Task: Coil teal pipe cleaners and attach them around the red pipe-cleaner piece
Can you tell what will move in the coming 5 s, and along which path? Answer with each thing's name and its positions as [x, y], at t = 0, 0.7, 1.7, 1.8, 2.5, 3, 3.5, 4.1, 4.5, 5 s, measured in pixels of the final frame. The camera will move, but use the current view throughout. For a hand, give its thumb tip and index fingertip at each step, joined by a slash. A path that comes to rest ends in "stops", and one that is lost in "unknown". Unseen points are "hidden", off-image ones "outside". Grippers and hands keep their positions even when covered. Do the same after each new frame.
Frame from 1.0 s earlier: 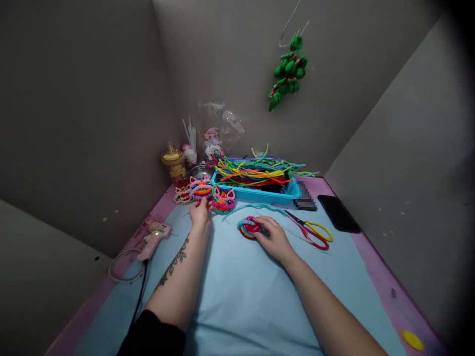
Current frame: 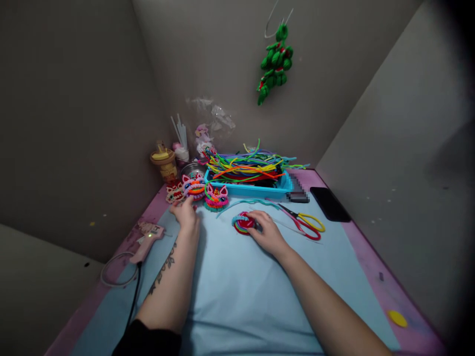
round red pipe-cleaner piece: [243, 223] [244, 221] [244, 225] [243, 224] [244, 212] stops
long teal pipe cleaner: [242, 202] [242, 202] [241, 201] [239, 202] [253, 211] [252, 230] [228, 270] [234, 270] [237, 270] [221, 275]
thin metal rod: [290, 230] [290, 230] hidden hidden hidden [262, 210] [270, 215] [248, 214] [244, 211] [247, 215]
left hand: [192, 196]/[180, 197] [230, 221]/[237, 213] [247, 238]/[249, 218] [246, 238]/[248, 218] [239, 218]/[239, 206] [225, 201]/[225, 203] [251, 219]/[251, 221] [255, 222]/[255, 222] [253, 222]/[254, 222] [254, 223]/[256, 228]
right hand: [250, 228]/[246, 216] [248, 232]/[248, 210] [247, 201]/[242, 199] [243, 200]/[239, 201] [267, 212]/[261, 212] [270, 214]/[266, 216] [275, 215]/[269, 212] [257, 223]/[257, 220] [256, 224]/[256, 223] [261, 221]/[256, 220]

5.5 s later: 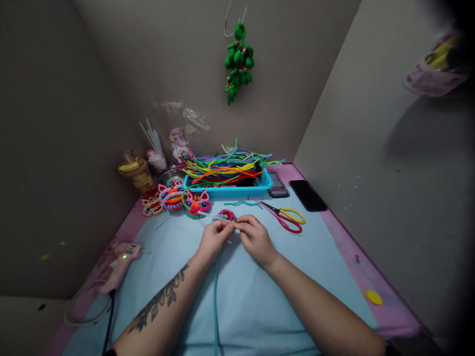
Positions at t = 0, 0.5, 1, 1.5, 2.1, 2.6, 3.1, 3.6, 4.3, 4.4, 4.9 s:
long teal pipe cleaner: [215, 287] [219, 286] [219, 286] [217, 287] [213, 285] [220, 285] [222, 283] [217, 275] [216, 273] stops
thin metal rod: [221, 220] [221, 217] [221, 217] [221, 217] [226, 220] [226, 222] [224, 225] [225, 224] [223, 222] [223, 221] [230, 215]
right hand: [243, 229]/[232, 227] [241, 227]/[232, 224] [239, 226]/[233, 223] [238, 226]/[233, 225] [241, 225]/[237, 225] [242, 225]/[238, 226] [242, 227]/[241, 232] [238, 224]/[239, 229] [237, 229]/[238, 234] [237, 226]/[238, 232] [240, 221]/[241, 226]

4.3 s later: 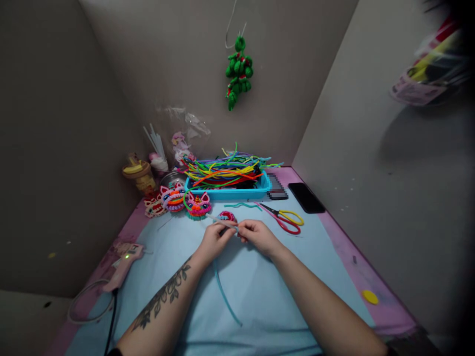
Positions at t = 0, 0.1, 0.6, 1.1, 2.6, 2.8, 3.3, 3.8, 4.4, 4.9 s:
long teal pipe cleaner: [217, 272] [217, 269] [215, 272] [215, 272] [220, 269] [219, 268] [215, 263] [217, 263] stops
thin metal rod: [224, 222] [224, 221] [231, 216] [229, 217] [225, 225] [226, 225] [230, 217] [230, 216] [227, 225] [224, 220]
right hand: [238, 229]/[239, 234] [238, 226]/[239, 232] [241, 222]/[242, 226] [242, 224]/[241, 225] [240, 229]/[238, 224] [238, 228]/[237, 232] [240, 223]/[242, 230] [239, 225]/[241, 226] [243, 227]/[245, 231] [238, 228]/[236, 231]

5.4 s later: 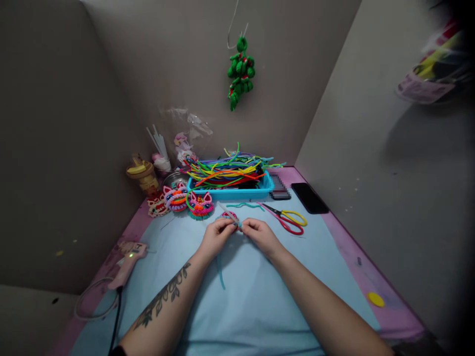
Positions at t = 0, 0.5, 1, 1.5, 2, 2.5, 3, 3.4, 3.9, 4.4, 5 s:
long teal pipe cleaner: [219, 259] [220, 258] [220, 257] [225, 252] [219, 257] [240, 223] [241, 219] [242, 221] [243, 224] [239, 226] [240, 221]
right hand: [240, 227]/[242, 232] [242, 224]/[244, 225] [242, 225]/[245, 225] [246, 225]/[243, 230] [243, 224]/[237, 226] [243, 222]/[245, 231] [246, 221]/[246, 225] [245, 223]/[246, 224] [248, 226]/[247, 226] [241, 229]/[241, 216] [246, 222]/[246, 231]

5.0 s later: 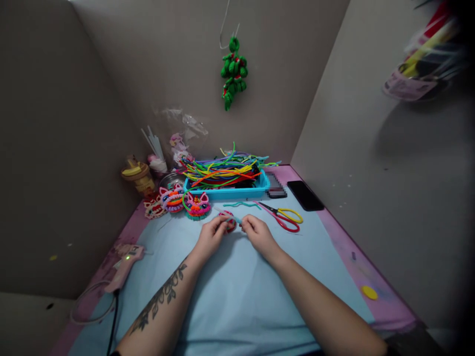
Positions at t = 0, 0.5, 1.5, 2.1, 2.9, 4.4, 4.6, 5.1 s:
right hand: [242, 222]/[243, 230] [245, 217]/[243, 227] [243, 222]/[245, 222] [246, 225]/[249, 228] [236, 227]/[234, 234] [239, 223]/[244, 222] [240, 223]/[247, 223] [247, 224]/[250, 228]

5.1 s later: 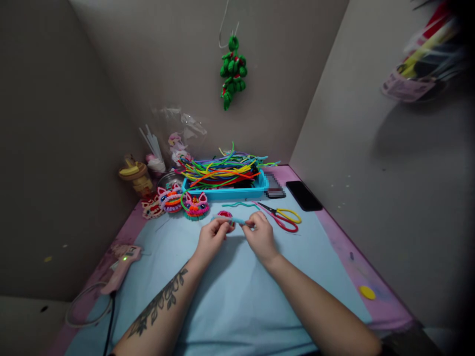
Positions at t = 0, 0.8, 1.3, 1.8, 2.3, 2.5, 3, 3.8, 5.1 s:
long teal pipe cleaner: [237, 221] [233, 228] [238, 218] [237, 217] [237, 220] [236, 221] [234, 224] [229, 225] [237, 215]
right hand: [247, 224]/[249, 228] [236, 227]/[237, 238] [242, 219]/[243, 229] [241, 221]/[243, 226] [238, 226]/[244, 225] [240, 225]/[246, 225] [244, 228]/[246, 230] [239, 229]/[232, 228] [244, 219]/[246, 226]

